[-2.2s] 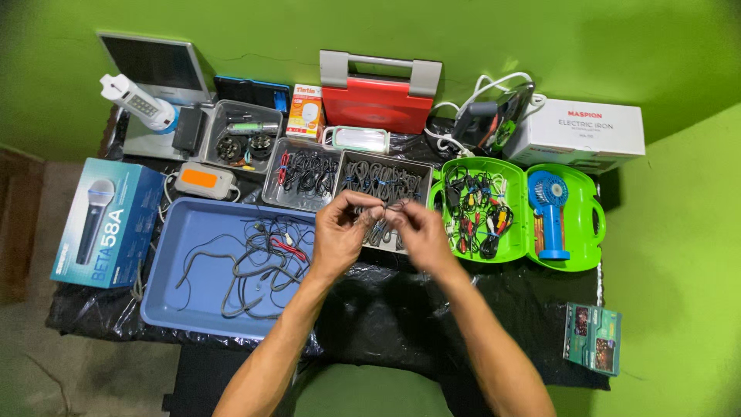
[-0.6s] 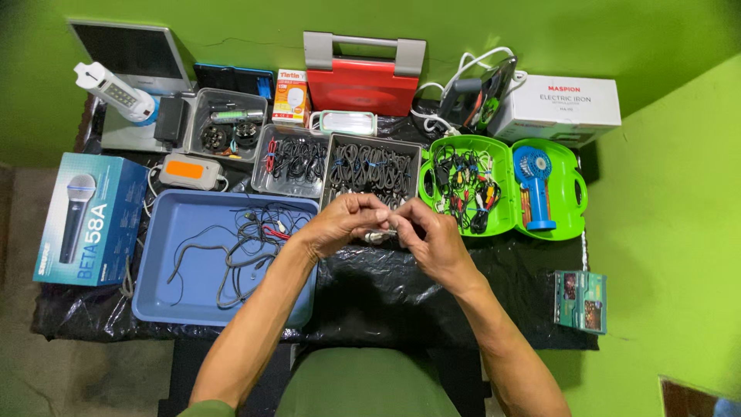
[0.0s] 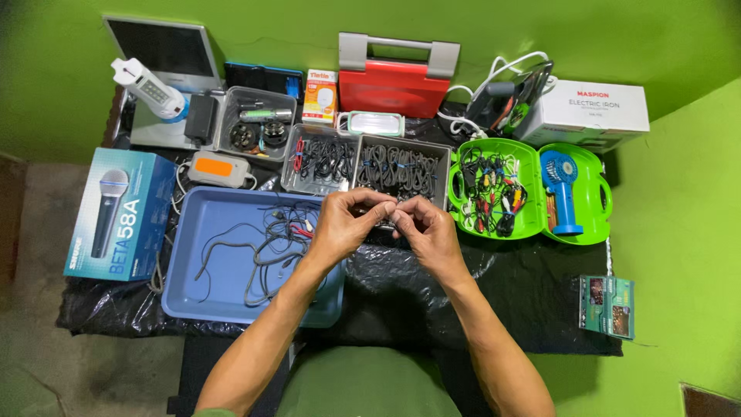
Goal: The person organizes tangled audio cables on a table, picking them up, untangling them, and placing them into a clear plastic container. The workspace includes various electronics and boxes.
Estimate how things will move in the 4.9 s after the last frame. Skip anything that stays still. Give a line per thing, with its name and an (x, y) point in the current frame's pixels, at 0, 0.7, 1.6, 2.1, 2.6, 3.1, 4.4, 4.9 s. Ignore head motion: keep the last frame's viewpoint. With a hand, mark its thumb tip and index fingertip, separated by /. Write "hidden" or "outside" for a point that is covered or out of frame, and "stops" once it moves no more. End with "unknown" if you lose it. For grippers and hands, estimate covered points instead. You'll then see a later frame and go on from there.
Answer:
small coiled black audio cable: (390, 214) (404, 209) (400, 204) (401, 201) (401, 197) (400, 204) stops
left hand: (390, 207)/(392, 201) (395, 213)/(395, 202) (394, 198)/(388, 191) (397, 203)/(386, 188) (397, 200)/(381, 192) (401, 203)/(394, 191) stops
right hand: (394, 214)/(392, 215) (410, 195)/(406, 199) (406, 200)/(408, 199) (409, 197)/(413, 196) (407, 198)/(414, 194) (408, 207)/(415, 197) (408, 193)/(412, 192) (407, 203)/(412, 198)

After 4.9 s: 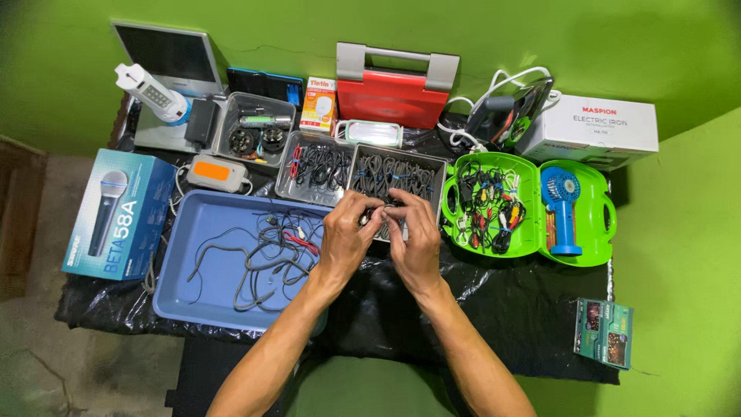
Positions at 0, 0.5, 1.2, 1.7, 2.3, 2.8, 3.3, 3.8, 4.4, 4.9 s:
small coiled black audio cable: (376, 214) (381, 212) (381, 211) (376, 213) (382, 219) (395, 224) (480, 226) (493, 186) hidden hidden
left hand: (380, 210)/(379, 201) (379, 209)/(377, 201) (381, 215)/(378, 205) (371, 206)/(371, 204) (372, 209)/(372, 208) (387, 222)/(386, 221) (440, 237)/(439, 233) (446, 234)/(441, 230) (411, 239)/(410, 233) (359, 217)/(348, 214)
right hand: (386, 215)/(391, 211) (389, 203)/(394, 201) (387, 207)/(383, 211) (384, 205)/(385, 205) (393, 216)/(391, 218) (406, 222)/(402, 214) (484, 215)/(478, 218) (494, 172)/(498, 177) (507, 166)/(512, 163) (409, 193)/(410, 185)

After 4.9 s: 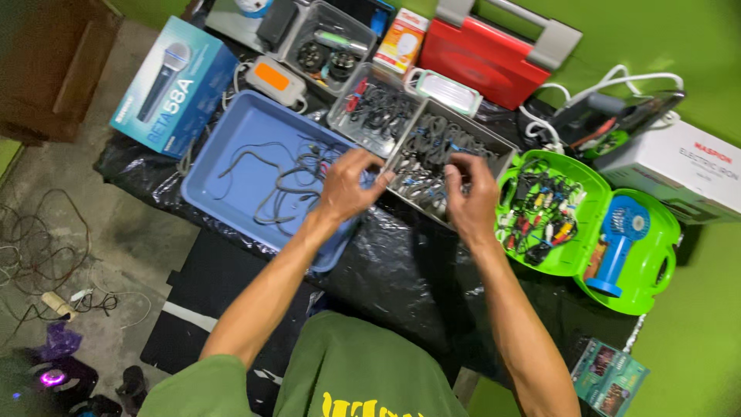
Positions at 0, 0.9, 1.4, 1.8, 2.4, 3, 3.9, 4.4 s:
long dark gray audio cable: (294, 191) (294, 191) (286, 185) (270, 164) (264, 155) (302, 144) (361, 162) (376, 165)
left hand: (389, 176)/(378, 170) (278, 183)/(275, 175) (262, 166)/(285, 167) (257, 142)/(261, 139) (225, 108)/(236, 105) (241, 106)/(252, 100) (298, 127)/(311, 121) (353, 119)/(365, 117)
right hand: (449, 166)/(453, 158) (309, 197)/(311, 191) (291, 191)/(287, 184) (285, 183)/(292, 188) (291, 178)/(295, 185) (336, 165)/(346, 171) (426, 168)/(425, 170) (423, 171)/(408, 180)

